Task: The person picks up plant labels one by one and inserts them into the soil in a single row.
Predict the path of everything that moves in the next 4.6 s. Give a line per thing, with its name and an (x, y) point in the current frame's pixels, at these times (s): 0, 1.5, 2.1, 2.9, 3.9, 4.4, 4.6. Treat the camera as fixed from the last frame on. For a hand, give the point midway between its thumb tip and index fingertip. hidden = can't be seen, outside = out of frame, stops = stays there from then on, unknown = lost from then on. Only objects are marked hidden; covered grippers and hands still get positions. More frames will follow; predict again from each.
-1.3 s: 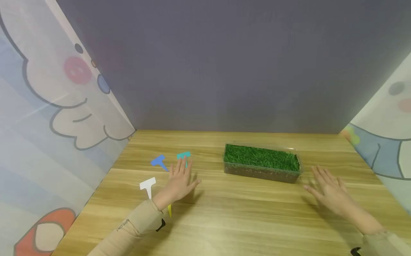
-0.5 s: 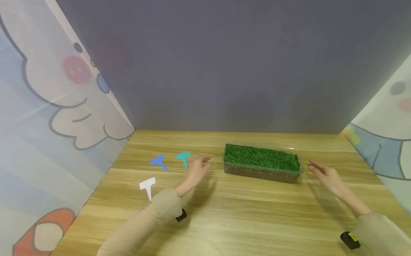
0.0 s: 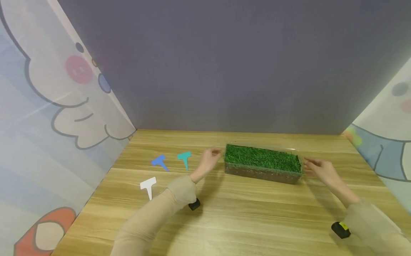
left hand: (221, 153) (225, 153) (224, 153) (224, 153) (218, 150) (213, 147) (210, 146)

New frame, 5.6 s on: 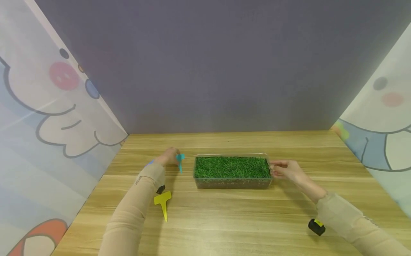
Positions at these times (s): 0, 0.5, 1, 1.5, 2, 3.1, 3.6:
teal plant label: (180, 159) (180, 159) (181, 157) (181, 157) (178, 160) (182, 155) (192, 141)
left hand: (177, 162) (178, 163) (179, 162) (177, 162) (176, 158) (181, 152) (191, 137)

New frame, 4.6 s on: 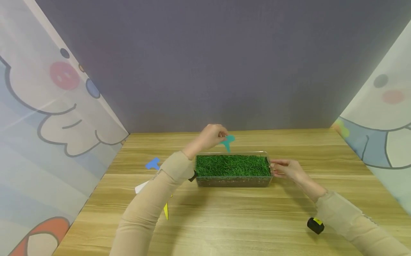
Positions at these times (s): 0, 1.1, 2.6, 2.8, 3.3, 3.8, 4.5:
teal plant label: (227, 142) (251, 152) (259, 159) stops
left hand: (229, 138) (256, 148) (265, 159) (266, 162) (266, 161) (266, 161) (263, 158)

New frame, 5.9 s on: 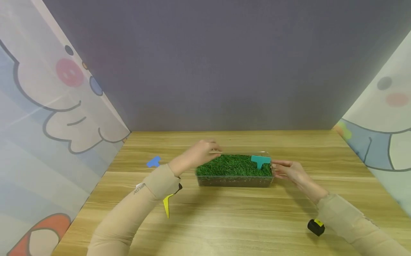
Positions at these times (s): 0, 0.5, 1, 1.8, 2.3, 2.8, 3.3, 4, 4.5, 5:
yellow plant label: (166, 201) (166, 201) (166, 201) (166, 201) (166, 201) (168, 195) (168, 195) (168, 194) stops
left hand: (221, 156) (203, 158) (186, 166) (172, 186) (168, 194) (167, 199) (167, 202) (165, 202) (165, 202) (163, 197)

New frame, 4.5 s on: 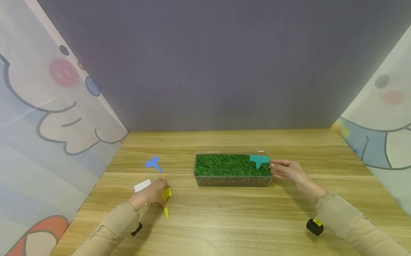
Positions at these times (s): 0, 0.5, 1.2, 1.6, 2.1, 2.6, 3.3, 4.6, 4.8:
yellow plant label: (166, 196) (163, 195) (168, 191) (175, 185) (182, 178) (191, 171) (203, 162) (233, 155) (235, 155)
left hand: (164, 202) (162, 197) (167, 191) (174, 184) (183, 176) (194, 168) (207, 160) (238, 152) (240, 152)

